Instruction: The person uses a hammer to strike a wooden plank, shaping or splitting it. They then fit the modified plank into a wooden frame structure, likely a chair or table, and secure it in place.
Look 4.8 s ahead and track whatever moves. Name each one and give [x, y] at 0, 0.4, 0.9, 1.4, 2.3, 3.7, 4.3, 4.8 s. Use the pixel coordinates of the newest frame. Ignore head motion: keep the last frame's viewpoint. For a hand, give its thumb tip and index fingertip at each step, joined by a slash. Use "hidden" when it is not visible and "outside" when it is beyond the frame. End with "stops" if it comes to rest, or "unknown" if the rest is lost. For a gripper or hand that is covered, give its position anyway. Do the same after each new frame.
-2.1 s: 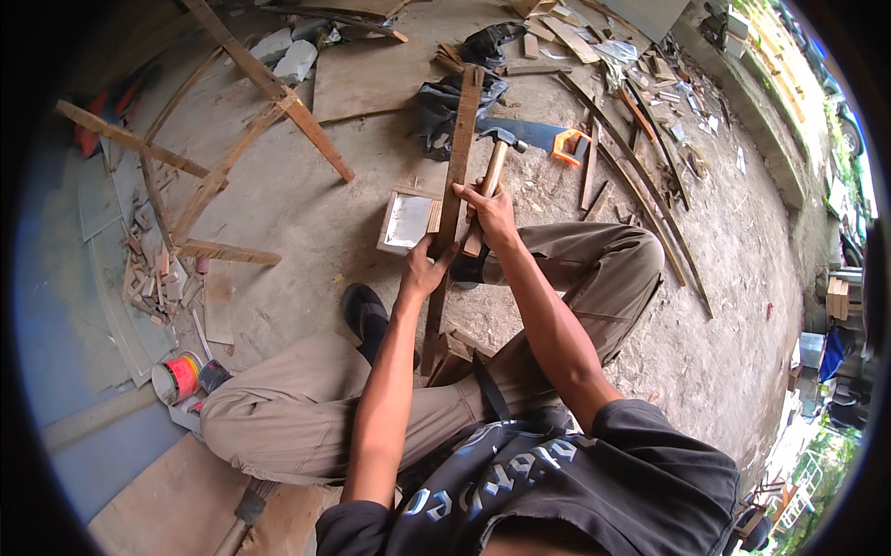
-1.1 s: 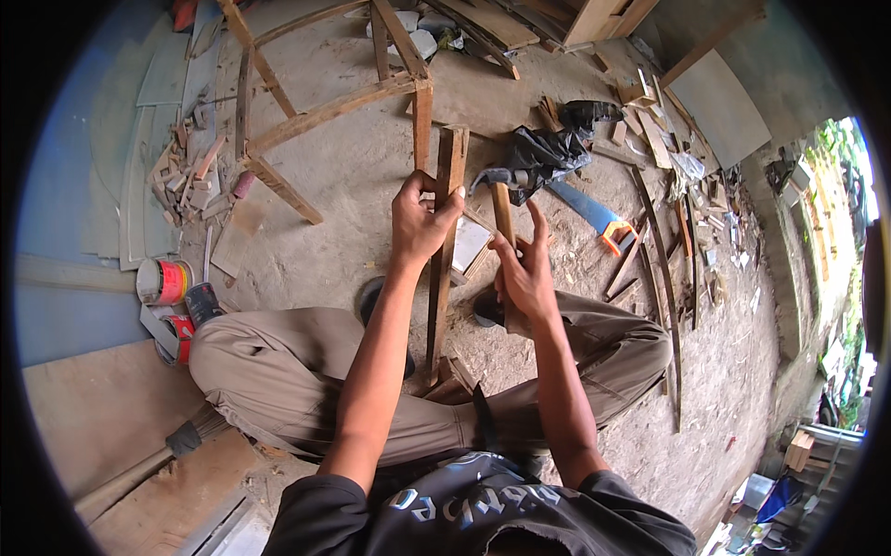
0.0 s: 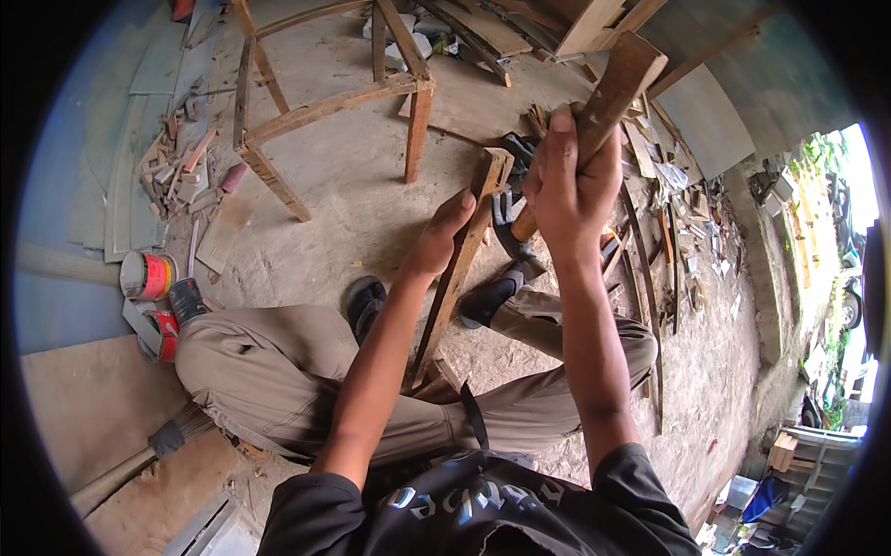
claw hammer with wooden handle: [564, 174] [591, 171] [585, 168] [612, 159] [583, 188] [578, 163] [547, 130] [579, 151]
left hand: [467, 193]/[492, 205] [480, 198]/[504, 204] [477, 197]/[495, 217] [474, 193]/[499, 217] [468, 193]/[492, 212] [464, 193]/[481, 224] [449, 191]/[469, 216] [440, 191]/[461, 203]
right hand: [555, 117]/[559, 118] [596, 128]/[592, 132] [631, 126]/[587, 132] [682, 109]/[615, 114] [664, 186]/[582, 157] [658, 134]/[577, 135] [601, 60]/[538, 92] [627, 118]/[559, 122]

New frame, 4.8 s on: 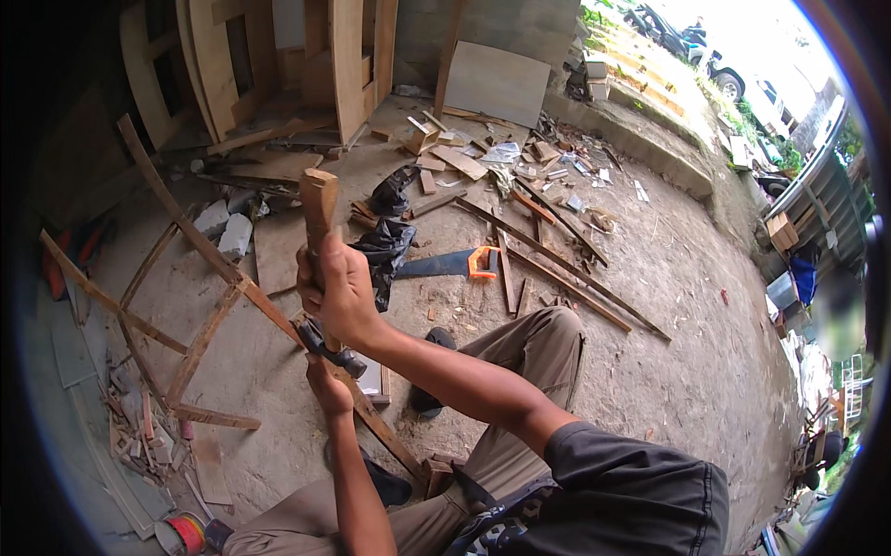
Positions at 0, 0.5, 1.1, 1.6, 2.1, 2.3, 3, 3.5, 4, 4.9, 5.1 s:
long wooden plank: [358, 400] [366, 404] [363, 403] [367, 404] [364, 394] [360, 391] [353, 389] [350, 397] [333, 408] [343, 407] [345, 408]
claw hammer with wooden handle: [327, 285] [311, 282] [312, 282] [313, 280] [306, 274] [313, 273] [299, 291] [284, 290] [293, 305] [340, 341] [347, 357]
left hand: [308, 355]/[334, 347] [312, 354]/[343, 356] [307, 355]/[327, 353] [315, 352]/[343, 357] [316, 349]/[345, 353] [303, 342]/[331, 331] [305, 326]/[315, 316] [307, 325]/[305, 320] [260, 341]/[275, 329] [280, 325]/[284, 324] [265, 331]/[282, 325]
right hand: [331, 232]/[305, 273] [266, 160]/[266, 223] [304, 198]/[287, 248] [263, 158]/[271, 223] [246, 163]/[260, 226] [256, 158]/[265, 224] [220, 185]/[240, 248] [233, 235]/[252, 270] [259, 264]/[274, 295] [320, 335]/[323, 344] [333, 353]/[337, 363]

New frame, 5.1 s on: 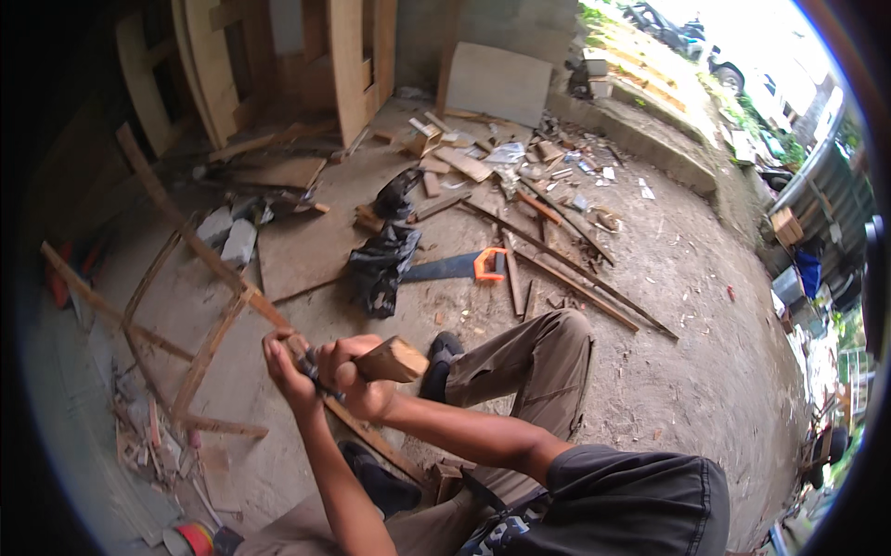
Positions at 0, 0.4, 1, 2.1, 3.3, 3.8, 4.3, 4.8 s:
claw hammer with wooden handle: [348, 371] [349, 363] [323, 323] [289, 319] [317, 329] [327, 313] [283, 312] [291, 295]
left hand: [265, 346]/[282, 339] [269, 342]/[294, 332] [282, 341]/[315, 331] [263, 343]/[286, 330] [292, 347]/[302, 329] [299, 342]/[323, 336] [292, 363]/[316, 352] [299, 356]/[319, 344]
right hand: [335, 368]/[339, 376] [331, 332]/[345, 367] [302, 265]/[327, 313] [239, 285]/[265, 311] [271, 297]/[288, 331] [297, 251]/[325, 301] [205, 251]/[241, 292] [219, 237]/[252, 268]

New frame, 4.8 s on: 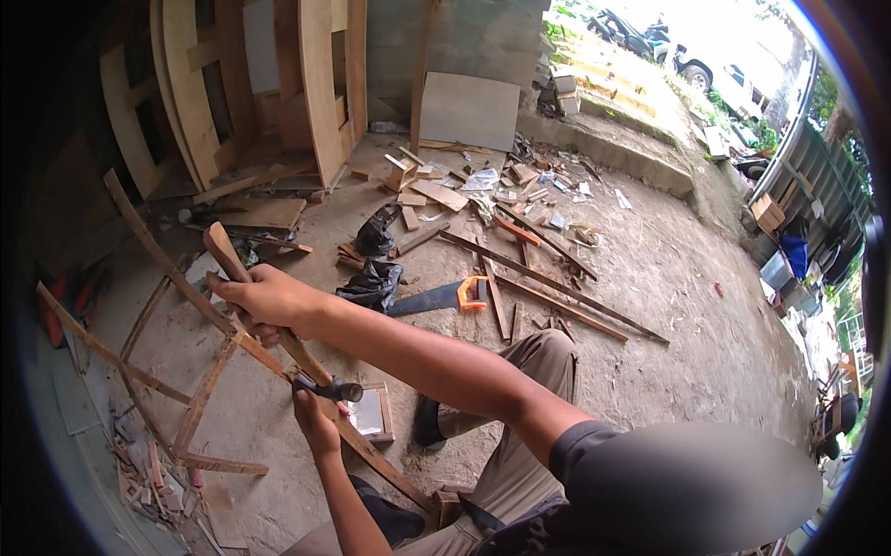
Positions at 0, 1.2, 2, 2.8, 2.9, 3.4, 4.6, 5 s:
long wooden plank: [355, 441] [372, 453] [372, 457] [367, 451] [365, 450] [368, 445] [312, 375] [319, 426]
claw hammer with wooden handle: [283, 334] [401, 400] [383, 391] [388, 396] [388, 398] [392, 390] [418, 362] [423, 361]
left hand: [295, 391]/[314, 379] [358, 423]/[375, 439] [366, 440]/[384, 463] [364, 437]/[382, 468] [363, 438]/[381, 468] [367, 436]/[380, 463] [333, 330]/[319, 343] [339, 413]/[324, 406]
right hand: [212, 281]/[244, 309] [393, 404]/[389, 399] [385, 412]/[398, 424] [392, 408]/[403, 426] [393, 410]/[403, 424] [402, 404]/[408, 423] [410, 380]/[416, 395] [415, 379]/[419, 394]

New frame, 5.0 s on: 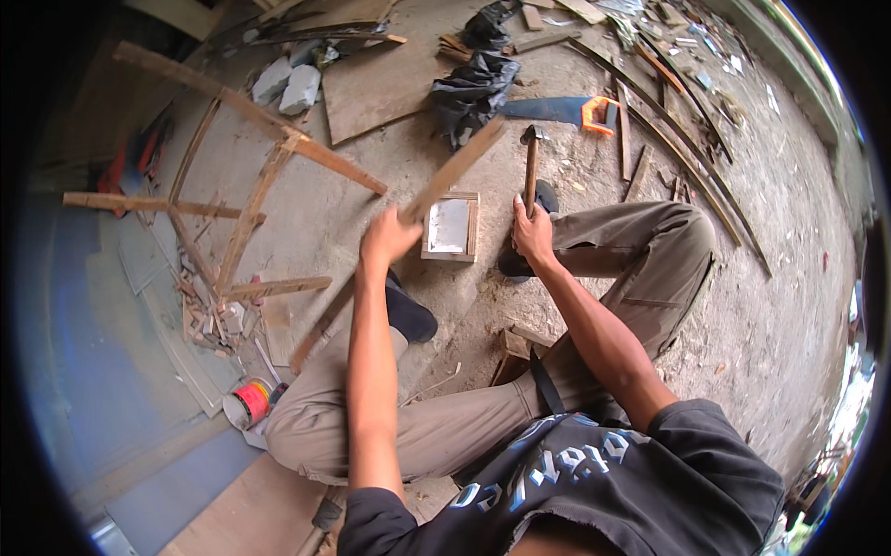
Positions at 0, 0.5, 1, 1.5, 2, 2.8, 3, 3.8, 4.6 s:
long wooden plank: [390, 239] [401, 282] [402, 280] [403, 276] [396, 282] [398, 281] [386, 293] [382, 297] [356, 332]
claw hammer with wooden handle: [530, 178] [494, 197] [485, 227] [515, 200] [486, 213] [440, 250] [466, 227] [423, 194] [428, 223]
left hand: [417, 225]/[400, 215] [413, 284]/[399, 285] [414, 283]/[403, 283] [411, 285]/[400, 286] [406, 283]/[394, 282] [406, 287]/[395, 285] [401, 298]/[391, 299] [388, 298]/[380, 294] [424, 283]/[401, 281]
right hand: [516, 196]/[517, 215] [493, 227]/[508, 234] [496, 251]/[520, 251] [514, 227]/[531, 234] [492, 240]/[514, 244] [464, 267]/[487, 262] [477, 253]/[500, 250] [444, 213]/[457, 204] [448, 240]/[462, 228]

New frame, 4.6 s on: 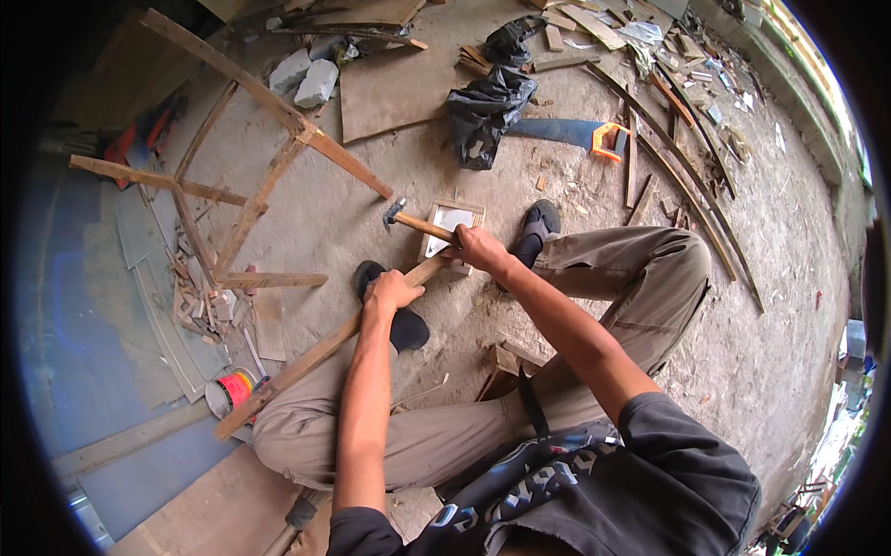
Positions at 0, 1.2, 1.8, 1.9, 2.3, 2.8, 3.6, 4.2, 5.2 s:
long wooden plank: [348, 331] [302, 296] [305, 298] [305, 296] [302, 301] [302, 315] [379, 280] [363, 254] [312, 240]
claw hammer with wooden handle: [432, 231] [456, 250] [444, 252] [448, 267] [436, 254] [437, 250] [495, 204] [483, 169] [465, 101]
left hand: [421, 289]/[398, 285] [397, 276]/[393, 273] [397, 277]/[393, 274] [397, 277]/[393, 274] [401, 280]/[397, 275] [394, 278]/[391, 270] [418, 263]/[389, 261] [394, 221]/[383, 212] [363, 189]/[353, 200]
right hand: [450, 250]/[465, 239] [471, 283]/[484, 281] [460, 284]/[476, 282] [464, 291]/[480, 289] [455, 286]/[470, 283] [454, 279]/[470, 280] [496, 224]/[499, 244] [499, 213]/[507, 203] [519, 142]/[542, 130]

